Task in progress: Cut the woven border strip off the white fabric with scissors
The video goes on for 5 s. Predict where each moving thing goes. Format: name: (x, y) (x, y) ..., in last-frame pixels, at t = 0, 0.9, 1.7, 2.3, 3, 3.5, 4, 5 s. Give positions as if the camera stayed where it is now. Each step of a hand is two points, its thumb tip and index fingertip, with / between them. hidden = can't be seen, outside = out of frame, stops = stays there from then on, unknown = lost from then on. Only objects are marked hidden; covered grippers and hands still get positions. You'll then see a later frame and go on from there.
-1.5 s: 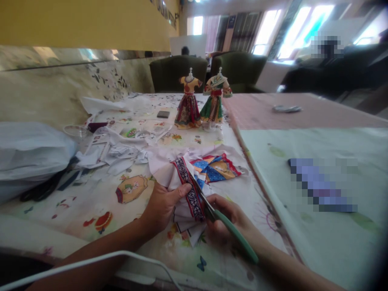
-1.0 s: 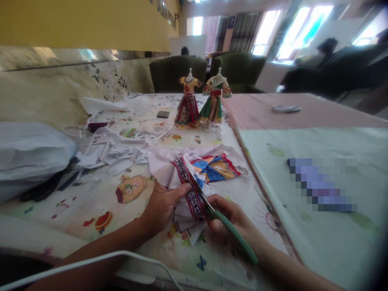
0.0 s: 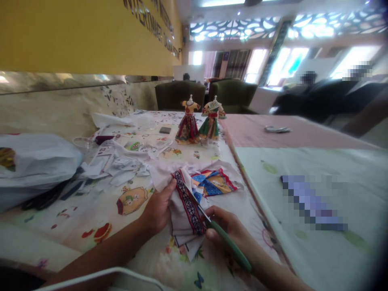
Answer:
left hand: (179, 178)/(181, 175) (192, 194)/(189, 174) (191, 195)/(188, 175) (193, 196)/(191, 179) (195, 198)/(193, 193) (194, 198)/(193, 191) (193, 198)/(194, 192) (192, 197)/(188, 179)
right hand: (203, 233)/(203, 226) (208, 240)/(201, 223) stops

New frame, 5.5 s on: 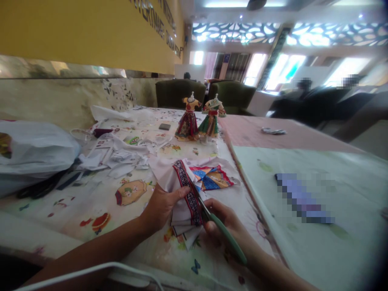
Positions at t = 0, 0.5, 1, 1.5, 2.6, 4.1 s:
left hand: (193, 186)/(189, 170) (193, 188)/(190, 174) (194, 188)/(192, 179) (190, 185)/(187, 169) (193, 187)/(190, 173) (194, 187)/(192, 177)

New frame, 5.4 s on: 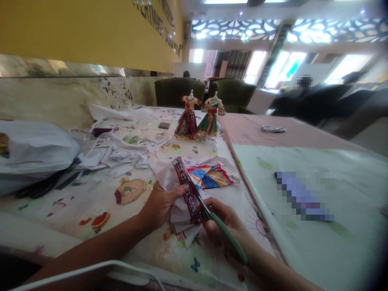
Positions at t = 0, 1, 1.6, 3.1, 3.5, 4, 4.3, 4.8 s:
left hand: (193, 186)/(188, 169) (193, 188)/(191, 175) (194, 190)/(191, 180) (191, 185)/(186, 167) (192, 185)/(187, 168) (192, 186)/(186, 167) (193, 188)/(189, 174) (194, 189)/(189, 170)

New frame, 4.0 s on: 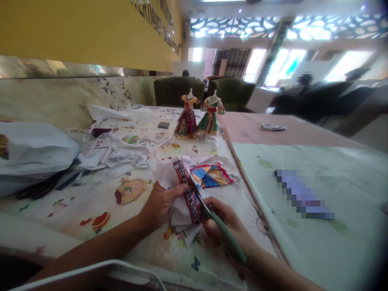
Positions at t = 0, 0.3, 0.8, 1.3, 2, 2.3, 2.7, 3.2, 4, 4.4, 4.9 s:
left hand: (191, 185)/(186, 167) (193, 187)/(189, 173) (193, 188)/(189, 170) (190, 184)/(186, 171) (192, 185)/(188, 179) (192, 186)/(188, 173) (190, 182)/(184, 167) (192, 185)/(186, 169) (192, 186)/(187, 170) (193, 186)/(188, 170) (192, 186)/(188, 174)

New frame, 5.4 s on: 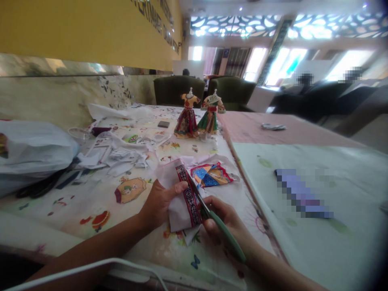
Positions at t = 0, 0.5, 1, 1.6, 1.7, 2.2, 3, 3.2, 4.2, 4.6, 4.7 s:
left hand: (189, 182)/(185, 167) (191, 183)/(187, 177) (192, 185)/(188, 178) (190, 181)/(185, 165) (189, 181)/(184, 163) (192, 184)/(188, 168) (191, 182)/(186, 167) (192, 184)/(187, 173) (190, 184)/(187, 174) (191, 184)/(188, 177) (191, 185)/(189, 178)

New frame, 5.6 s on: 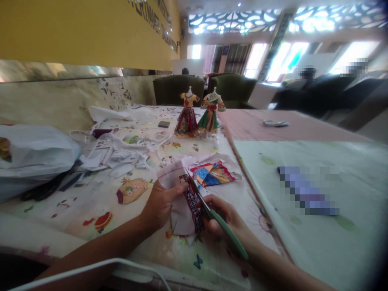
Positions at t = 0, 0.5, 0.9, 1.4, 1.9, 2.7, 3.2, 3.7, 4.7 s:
left hand: (191, 182)/(188, 166) (193, 185)/(192, 172) (191, 183)/(188, 166) (192, 183)/(191, 169) (193, 184)/(193, 169) (193, 185)/(192, 177) stops
right hand: (207, 224)/(200, 213) (208, 223)/(199, 212) (205, 222)/(200, 213) (208, 224)/(199, 211) (205, 223)/(200, 213) (209, 224)/(199, 210) (206, 221)/(200, 211) (205, 222)/(200, 209) (205, 214)/(205, 208)

